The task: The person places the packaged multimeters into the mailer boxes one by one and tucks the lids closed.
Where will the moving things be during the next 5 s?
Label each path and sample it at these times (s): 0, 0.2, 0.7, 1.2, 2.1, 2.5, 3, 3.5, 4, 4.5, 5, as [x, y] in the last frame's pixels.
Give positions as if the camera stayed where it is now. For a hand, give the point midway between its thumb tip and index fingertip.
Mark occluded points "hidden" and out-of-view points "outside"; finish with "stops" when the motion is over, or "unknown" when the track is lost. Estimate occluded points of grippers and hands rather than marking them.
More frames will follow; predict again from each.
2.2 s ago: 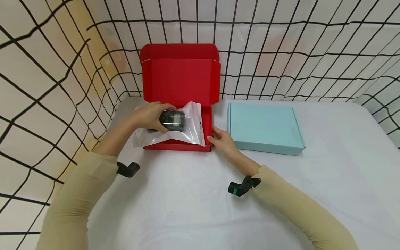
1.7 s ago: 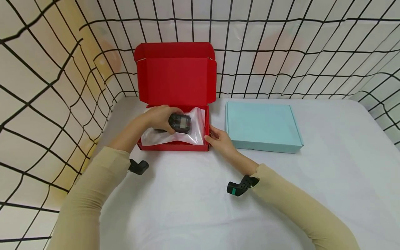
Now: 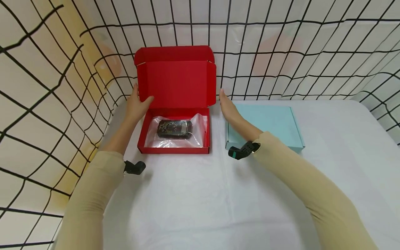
red cardboard mailer box: [176, 112] [175, 113] [175, 112] [174, 113] [174, 129] [174, 130] [175, 133] stops
left hand: [147, 89] [145, 86] [141, 90] [135, 93] [138, 108] [147, 121] [147, 129] [141, 142] [140, 145] [141, 146] [142, 148]
right hand: [223, 91] [224, 87] [216, 92] [215, 100] [215, 111] [210, 127] [209, 133] [212, 150] [211, 154] [212, 156] [212, 158]

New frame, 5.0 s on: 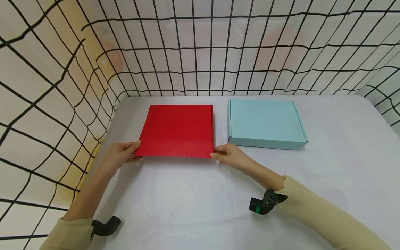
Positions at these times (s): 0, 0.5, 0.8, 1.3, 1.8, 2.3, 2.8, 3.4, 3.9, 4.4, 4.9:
left hand: [145, 144] [144, 141] [148, 130] [149, 130] [149, 130] [148, 130] [149, 130] [149, 130] [149, 130] [147, 127] [153, 140]
right hand: [215, 153] [212, 143] [208, 142] [208, 143] [209, 142] [209, 143] [210, 144] [208, 144] [209, 133] [209, 124] [209, 124]

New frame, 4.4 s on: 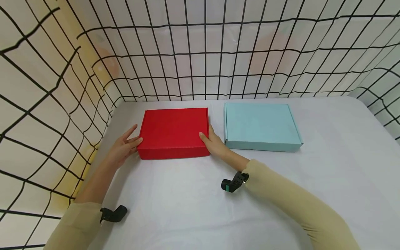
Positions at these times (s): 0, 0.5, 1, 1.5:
left hand: [143, 131] [150, 145] stops

